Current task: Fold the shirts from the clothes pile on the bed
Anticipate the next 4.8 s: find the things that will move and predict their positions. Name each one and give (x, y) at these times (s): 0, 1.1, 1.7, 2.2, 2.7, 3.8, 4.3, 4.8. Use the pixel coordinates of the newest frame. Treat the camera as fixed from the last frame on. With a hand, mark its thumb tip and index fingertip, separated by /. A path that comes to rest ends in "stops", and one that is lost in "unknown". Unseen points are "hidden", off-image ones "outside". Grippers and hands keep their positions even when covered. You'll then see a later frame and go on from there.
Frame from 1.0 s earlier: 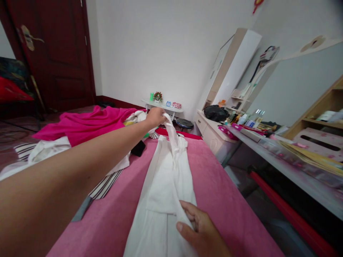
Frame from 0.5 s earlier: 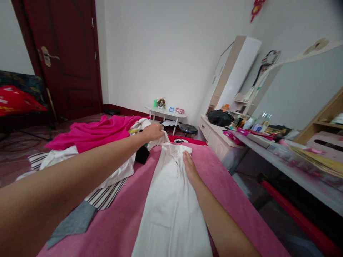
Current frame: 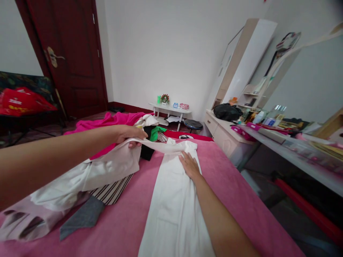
white long-sleeved shirt: (176, 191) (177, 184) (181, 183) (182, 201) (176, 206) (180, 200) (179, 204) (182, 189)
left hand: (144, 138)/(147, 139) outside (188, 185)/(189, 173) (175, 173)/(178, 165) (174, 172)/(178, 169) (158, 183)/(170, 183) (154, 237)/(168, 248) (167, 167)/(167, 168)
right hand: (180, 156)/(182, 152) (196, 146)/(188, 150) unknown

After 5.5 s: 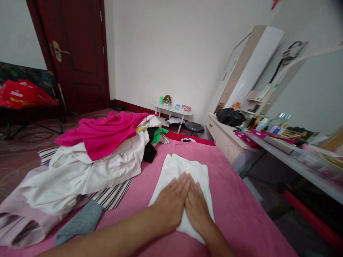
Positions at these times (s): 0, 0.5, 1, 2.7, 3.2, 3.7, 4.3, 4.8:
white long-sleeved shirt: (182, 187) (183, 197) (184, 191) (185, 166) (190, 163) (207, 134) (212, 152) (212, 152)
left hand: (185, 198)/(192, 177) (181, 181)/(178, 169) (174, 164)/(170, 161) (175, 166)/(172, 165) (189, 181)/(195, 181) (181, 174)/(188, 170) (182, 176)/(188, 174) (181, 219)/(188, 208)
right hand: (187, 188)/(185, 171) (180, 175)/(178, 167) (198, 168)/(197, 161) (198, 172)/(196, 164) (192, 168)/(191, 166) (220, 139)/(221, 137) (211, 165)/(218, 164) (190, 176)/(194, 168)

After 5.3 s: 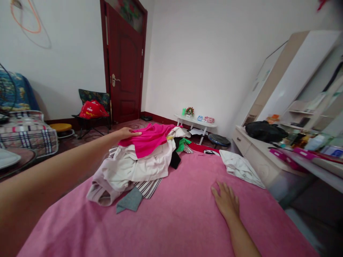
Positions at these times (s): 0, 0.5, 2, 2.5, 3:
bright pink T-shirt: (149, 137) (175, 133) (224, 192) (222, 183) (199, 187)
left hand: (143, 136)/(136, 134) (211, 150)/(210, 144) (217, 220)/(215, 199) (183, 147)/(179, 149) (179, 146)/(176, 147)
right hand: (214, 188)/(219, 182) (227, 185)/(225, 182) (244, 174)/(242, 171) unknown

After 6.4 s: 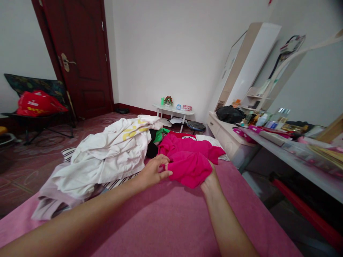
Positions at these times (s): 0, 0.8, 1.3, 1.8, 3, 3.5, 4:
bright pink T-shirt: (189, 158) (189, 159) (189, 157) (188, 156) (184, 200) (192, 187) (191, 187)
left hand: (173, 173)/(167, 172) (164, 143)/(162, 147) unknown
right hand: (197, 156)/(193, 157) (206, 156)/(206, 159) unknown

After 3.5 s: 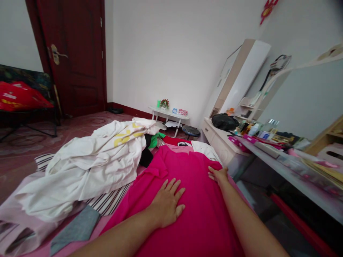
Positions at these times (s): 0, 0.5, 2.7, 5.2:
right hand: (207, 166)/(216, 164) (217, 165)/(219, 160) (214, 150)/(218, 148) unknown

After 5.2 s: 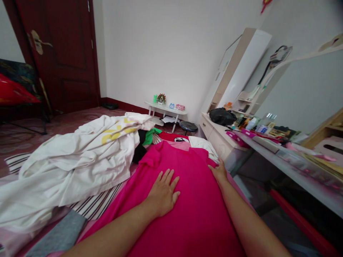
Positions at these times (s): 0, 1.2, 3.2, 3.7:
bright pink T-shirt: (185, 196) (175, 199) (171, 200) (172, 204)

